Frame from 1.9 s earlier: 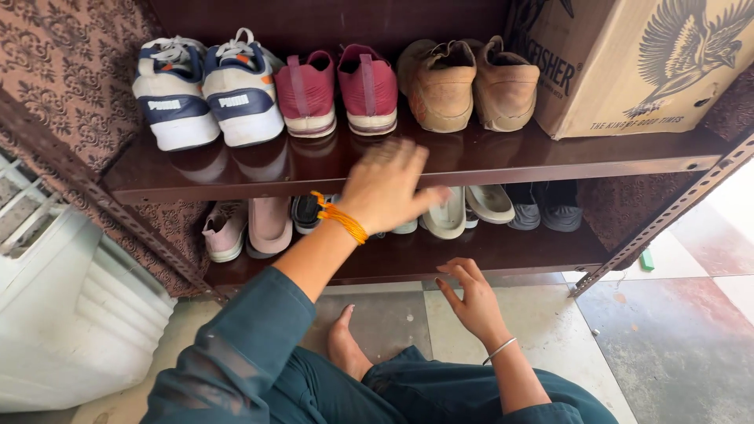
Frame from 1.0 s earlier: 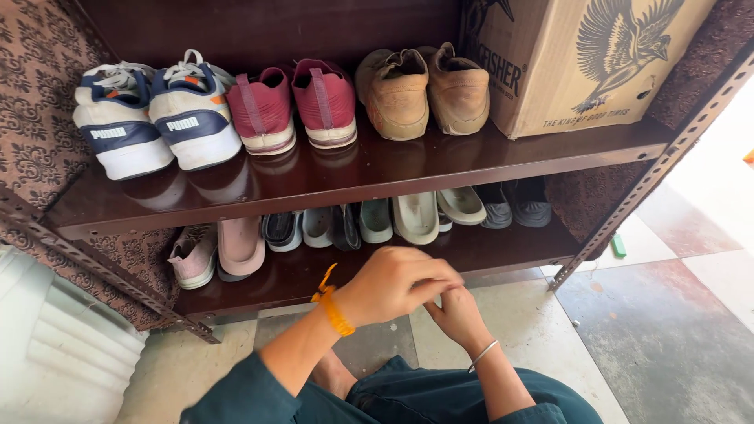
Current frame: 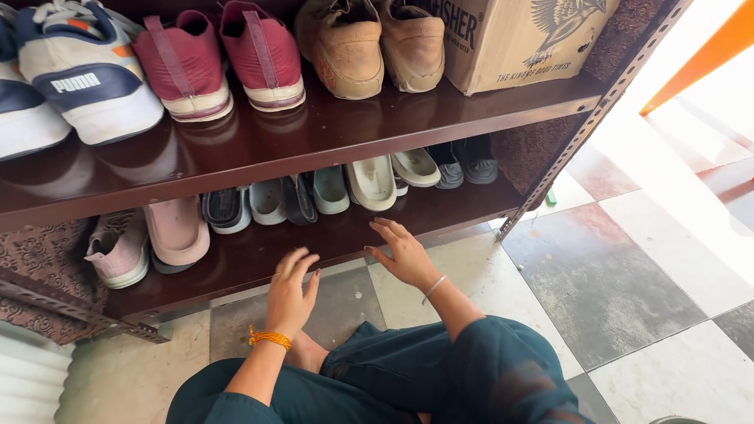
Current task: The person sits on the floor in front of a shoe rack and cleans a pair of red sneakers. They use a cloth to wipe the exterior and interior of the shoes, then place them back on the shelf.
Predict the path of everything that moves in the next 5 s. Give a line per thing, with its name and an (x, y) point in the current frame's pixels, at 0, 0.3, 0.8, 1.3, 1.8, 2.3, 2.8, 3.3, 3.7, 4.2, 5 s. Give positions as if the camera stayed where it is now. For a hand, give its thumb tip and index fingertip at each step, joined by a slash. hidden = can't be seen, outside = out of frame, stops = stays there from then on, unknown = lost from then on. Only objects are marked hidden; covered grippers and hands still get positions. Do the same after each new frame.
left hand: (319, 275)/(316, 259) (325, 278)/(309, 247) (330, 277)/(317, 246) (340, 279)/(327, 248) (252, 266)/(210, 256) (325, 248)/(296, 228) (273, 261)/(237, 242) (211, 299)/(156, 288) (239, 296)/(200, 274) (277, 286)/(253, 250) (276, 281)/(248, 253)
right hand: (369, 253)/(372, 226) (384, 243)/(387, 214) (471, 197)/(492, 190) (344, 285)/(336, 259) (360, 267)/(357, 229) (362, 272)/(360, 228) (362, 273)/(360, 227) (366, 271)/(362, 226) (366, 272)/(362, 227) (400, 250)/(402, 212) (410, 211)/(424, 178)

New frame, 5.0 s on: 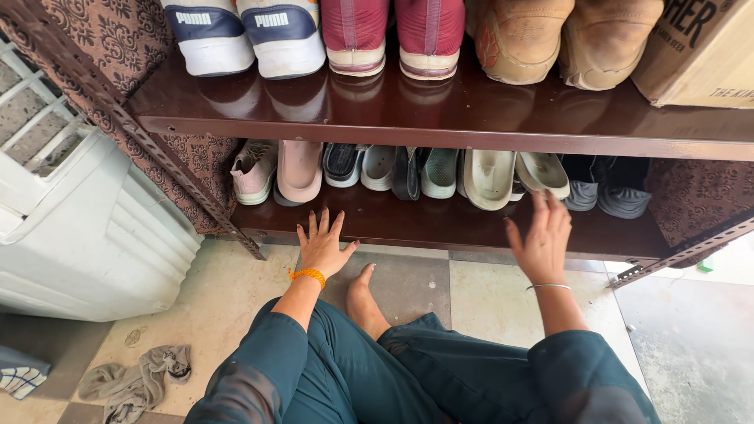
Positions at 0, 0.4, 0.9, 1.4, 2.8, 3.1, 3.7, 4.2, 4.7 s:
cream slide sandal with dark red-printed strap: (542, 174) (542, 174) (538, 174) (537, 174) (556, 174) (596, 200) (625, 352) (608, 338) outside
left hand: (357, 244)/(341, 211) (358, 244)/(343, 214) (361, 252)/(344, 211) stops
right hand: (509, 221)/(539, 190) (478, 224)/(509, 187) (480, 180)/(509, 173) (491, 189)/(507, 183) (550, 199)/(549, 178) (609, 257)/(607, 233) (618, 392)/(656, 401) (627, 332)/(621, 330) outside

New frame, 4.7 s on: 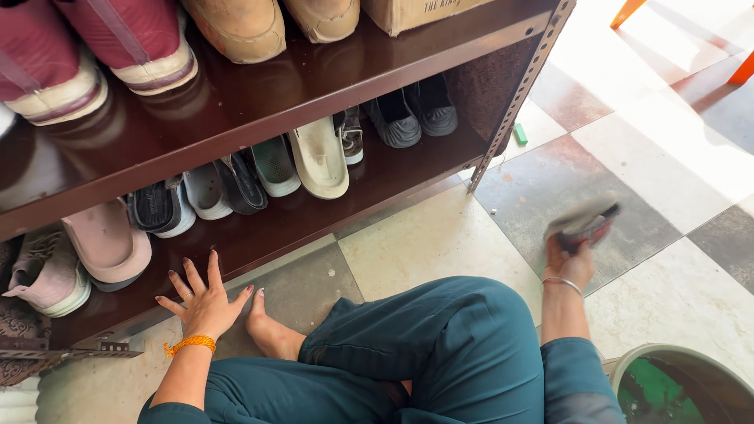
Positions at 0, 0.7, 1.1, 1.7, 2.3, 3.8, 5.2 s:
cream slide sandal with dark red-printed strap: (582, 224) (513, 238) (508, 246) (444, 182) (425, 155) (358, 138) (358, 138)
cream slide sandal with dark red-printed strap: (319, 158) (319, 158) (319, 158) (319, 158) (306, 188) (362, 268) (316, 209)
left hand: (252, 290)/(213, 253) (250, 290)/(210, 252) (252, 294)/(210, 255) (260, 247)/(243, 232) (303, 227)/(305, 217) (341, 323)/(310, 282) (316, 243)/(320, 235)
right hand: (602, 239)/(589, 225) (513, 245)/(531, 238) (504, 289)/(522, 265) (471, 243)/(471, 209) (429, 213)/(441, 181) (381, 243)/(363, 226) (401, 177)/(414, 151)

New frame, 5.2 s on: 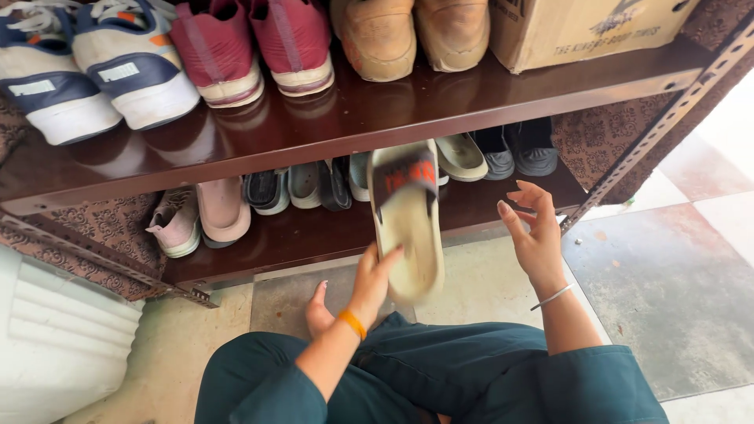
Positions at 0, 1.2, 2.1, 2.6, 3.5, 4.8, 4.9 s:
cream slide sandal with dark red-printed strap: (406, 218) (410, 163) (411, 170) stops
left hand: (399, 249)/(401, 243) (420, 164)/(382, 158) (364, 180)/(368, 168) (373, 192)/(370, 156) (356, 164)/(359, 155) (350, 194)/(335, 209) (342, 189)/(338, 201)
right hand: (499, 208)/(517, 186) (459, 234)/(470, 204) (438, 252)/(443, 219) (435, 256)/(439, 222) (436, 258)/(439, 224) (424, 271)/(423, 245) (424, 271)/(423, 245)

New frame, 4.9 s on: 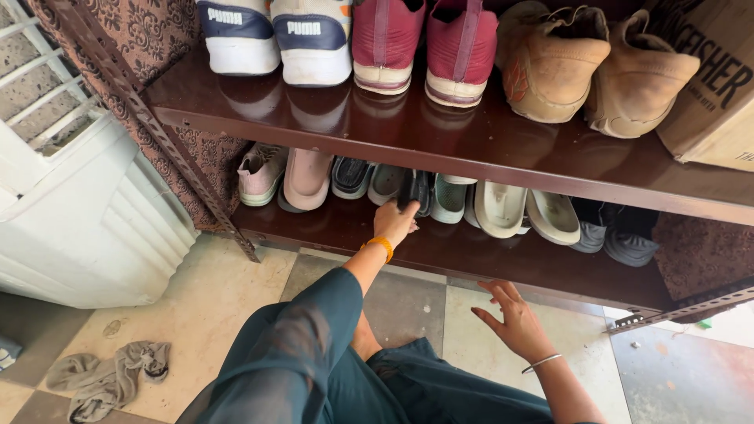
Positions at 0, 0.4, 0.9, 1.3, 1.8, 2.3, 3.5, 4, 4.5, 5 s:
black sandal: (415, 192) (399, 185) (388, 182) stops
left hand: (418, 201)/(407, 211) (393, 172)/(395, 184) (392, 172)/(370, 182) (396, 196)/(365, 189) (379, 228)/(370, 207) (398, 247)/(386, 219) (400, 255)/(381, 219) (393, 256)/(380, 230) (393, 263)/(383, 240) (394, 256)/(384, 232)
right hand: (473, 312)/(479, 285) (472, 315)/(478, 288) (471, 316)/(476, 286) (471, 317)/(477, 287) (474, 304)/(481, 279) (464, 269)/(474, 244) (447, 229)/(470, 201) unknown

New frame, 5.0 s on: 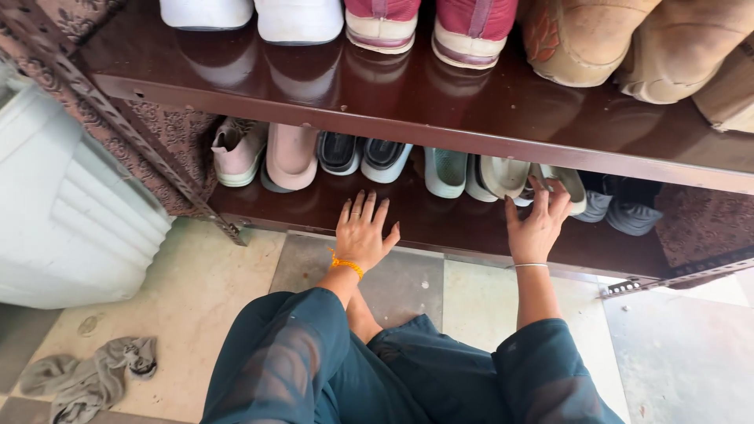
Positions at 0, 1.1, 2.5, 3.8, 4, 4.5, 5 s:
cream slide sandal with dark red-printed strap: (561, 188) (585, 187) stops
grey-beige slipper: hidden (450, 160) (493, 177) stops
left hand: (397, 224)/(386, 199) (399, 220)/(387, 193) outside (568, 169)/(620, 77) (538, 170)/(550, 84) (310, 121)/(281, 37) (303, 114)/(297, 70)
right hand: (505, 199)/(531, 175) (450, 202)/(454, 168) (652, 225)/(679, 216) (442, 316)/(444, 274) (453, 317)/(454, 275) (457, 313)/(461, 273) (451, 315)/(452, 278)

